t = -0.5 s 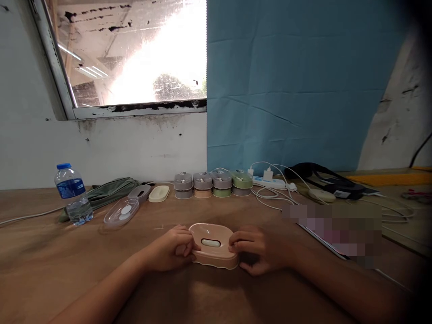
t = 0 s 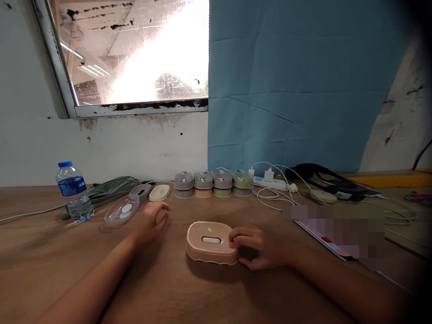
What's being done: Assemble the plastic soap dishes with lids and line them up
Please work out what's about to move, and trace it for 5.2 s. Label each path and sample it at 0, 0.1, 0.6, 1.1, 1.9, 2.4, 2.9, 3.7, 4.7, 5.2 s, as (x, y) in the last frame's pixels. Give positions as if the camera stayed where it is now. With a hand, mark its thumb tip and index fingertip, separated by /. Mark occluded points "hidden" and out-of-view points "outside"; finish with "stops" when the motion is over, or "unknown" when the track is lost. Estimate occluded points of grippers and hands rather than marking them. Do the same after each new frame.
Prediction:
clear lid with sticker: (122, 210) (122, 210) (130, 205) (131, 204) (130, 193) (160, 200) (185, 225) (194, 226) (205, 223) (212, 226)
left hand: (166, 215)/(169, 211) (147, 207)/(151, 202) (132, 211)/(131, 205) (133, 211)/(128, 205) (138, 200)/(131, 200) (149, 196)/(141, 200) (174, 208)/(170, 210) (180, 229)/(174, 208) (194, 242)/(188, 209) (198, 232)/(196, 220)
right hand: (244, 258)/(234, 251) (244, 257)/(234, 251) (244, 257)/(234, 251) (244, 256)/(235, 250) (246, 256)/(235, 250) (246, 257)/(235, 250) (246, 254)/(228, 241) (236, 253)/(217, 235) (236, 236)/(226, 220) (237, 240)/(227, 223)

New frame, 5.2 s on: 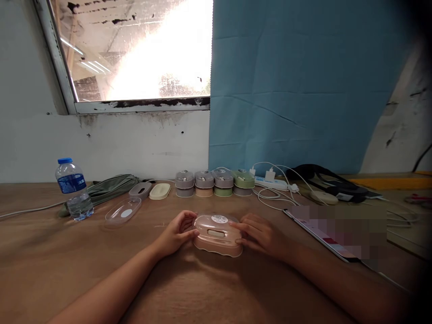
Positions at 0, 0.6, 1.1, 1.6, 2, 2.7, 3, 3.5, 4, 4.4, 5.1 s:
pink soap dish: (218, 238) (218, 239) (218, 238) (217, 237) (230, 241) (232, 224) (230, 234) (224, 242) (161, 203) (164, 200) (166, 189)
clear lid with sticker: (216, 226) (217, 227) (218, 227) (218, 226) (231, 230) (235, 215) (231, 224) (225, 234) (162, 196) (164, 194) (166, 184)
cream soap dish base: (160, 191) (160, 191) (160, 191) (161, 192) (172, 218) (212, 244) (224, 260) (221, 270) (225, 250) (226, 254) (225, 255)
left hand: (200, 232)/(197, 219) (200, 239)/(199, 222) (193, 234)/(196, 219) (165, 204)/(163, 194) (167, 220)/(160, 229) (196, 274)/(208, 238) (200, 260)/(202, 218) (202, 271)/(210, 228) (163, 211)/(156, 198) (160, 215)/(165, 200) (174, 198)/(170, 185)
right hand: (239, 240)/(229, 222) (243, 247)/(233, 234) (243, 244)/(233, 235) (242, 244)/(235, 236) (244, 253)/(245, 234) (246, 242)/(237, 207) (244, 257)/(233, 215) (237, 267)/(228, 215) (237, 252)/(227, 235) (255, 281)/(231, 248) (251, 278)/(228, 248)

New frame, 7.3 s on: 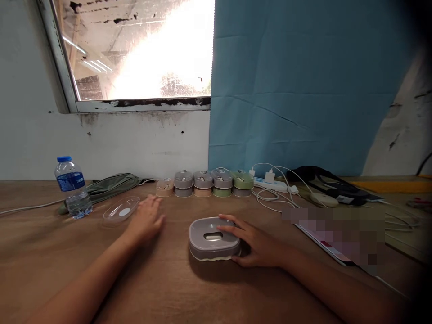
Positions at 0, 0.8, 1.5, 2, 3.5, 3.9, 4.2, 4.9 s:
cream soap dish base: (213, 257) (212, 261) (211, 259) (211, 260) (213, 265) stops
grey slotted soap dish top: (214, 238) (212, 241) (212, 241) (212, 241) (211, 246) stops
clear lid with sticker: (121, 211) (175, 194) (209, 223) (211, 230) (209, 236) stops
left hand: (163, 216)/(162, 201) (169, 201)/(162, 194) (194, 231)/(195, 214) (195, 248)/(195, 219) (197, 275)/(199, 223) (196, 275)/(200, 224) (196, 276)/(199, 223) (193, 277)/(199, 223)
right hand: (236, 259)/(218, 227) (232, 249)/(225, 208) (236, 253)/(221, 222) (236, 253)/(220, 224) (232, 253)/(223, 232) (234, 255)/(223, 230) (235, 254)/(223, 228) (237, 260)/(223, 232)

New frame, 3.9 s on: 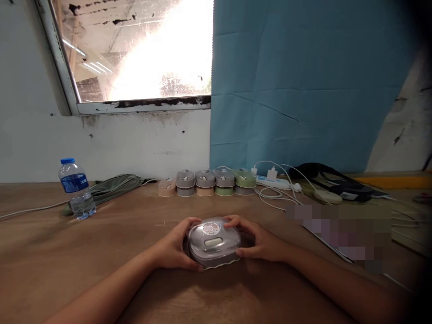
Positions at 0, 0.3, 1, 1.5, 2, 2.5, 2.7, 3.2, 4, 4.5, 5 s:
cream soap dish base: (217, 264) (217, 263) (216, 265) (203, 233) hidden hidden hidden hidden hidden hidden hidden
grey slotted soap dish top: (215, 245) (214, 244) (214, 245) (200, 220) (157, 177) (167, 180) stops
clear lid with sticker: (213, 234) (213, 233) (214, 235) (198, 211) (156, 172) (167, 175) stops
left hand: (201, 274)/(203, 223) (201, 275)/(202, 222) (197, 275)/(202, 222) (188, 241)/(184, 203) (164, 181)/(145, 177) (172, 185)/(155, 174) (174, 186)/(156, 174) (191, 229)/(192, 229) (189, 227)/(189, 228) stops
right hand: (238, 254)/(227, 229) (238, 253)/(226, 227) (241, 259)/(227, 231) (234, 246)/(225, 216) (236, 246)/(225, 238) (235, 246)/(226, 238) (235, 246)/(226, 238) (217, 257)/(214, 259) (295, 137)/(280, 150) (270, 185)/(270, 196) (276, 192)/(264, 201)

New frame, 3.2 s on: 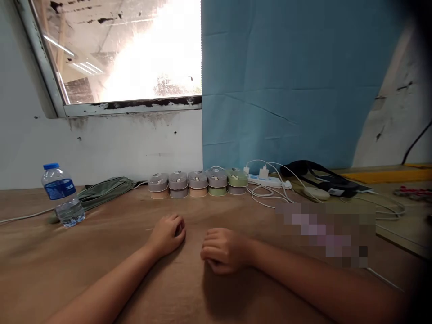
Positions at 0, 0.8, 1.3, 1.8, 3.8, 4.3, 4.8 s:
grey slotted soap dish top: (159, 184) (159, 184) (159, 184) (159, 184) (159, 182) (152, 184) (192, 218)
clear lid with sticker: (159, 178) (159, 178) (159, 178) (159, 178) (159, 177) (152, 178) (190, 210)
left hand: (183, 231)/(183, 232) (181, 229)/(181, 231) (180, 228)/(181, 230) (180, 228)/(181, 230) (164, 188)/(148, 180) (159, 186)/(141, 182) (191, 231)/(177, 209)
right hand: (208, 259)/(205, 261) (275, 138)/(263, 151) (259, 184)/(260, 195) (266, 191)/(255, 200) (244, 183)/(239, 180) (235, 185)/(230, 184) unknown

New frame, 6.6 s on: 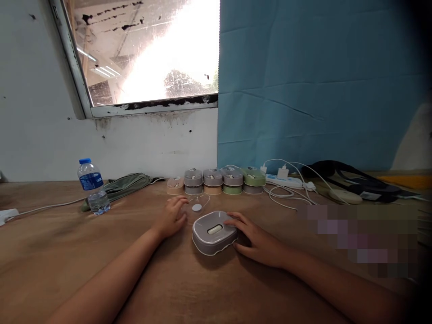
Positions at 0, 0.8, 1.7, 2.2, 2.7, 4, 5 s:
cream soap dish base: (215, 249) (214, 249) (215, 249) (210, 231) (212, 239) (212, 239) (215, 237)
grey slotted soap dish top: (215, 232) (214, 232) (215, 232) (208, 221) (179, 184) (157, 187) (157, 187)
clear lid with sticker: (195, 205) (153, 204) (137, 209) (137, 209) (137, 209) (143, 204) (141, 205)
left hand: (184, 213)/(189, 207) (155, 212)/(152, 213) (195, 233)/(200, 219) (203, 233)/(205, 228) (173, 192)/(173, 191) (146, 210)/(134, 193) (210, 260)/(216, 248)
right hand: (237, 244)/(223, 224) (238, 244)/(224, 227) (238, 245)/(224, 226) (239, 243)/(224, 226) (237, 247)/(225, 246) stops

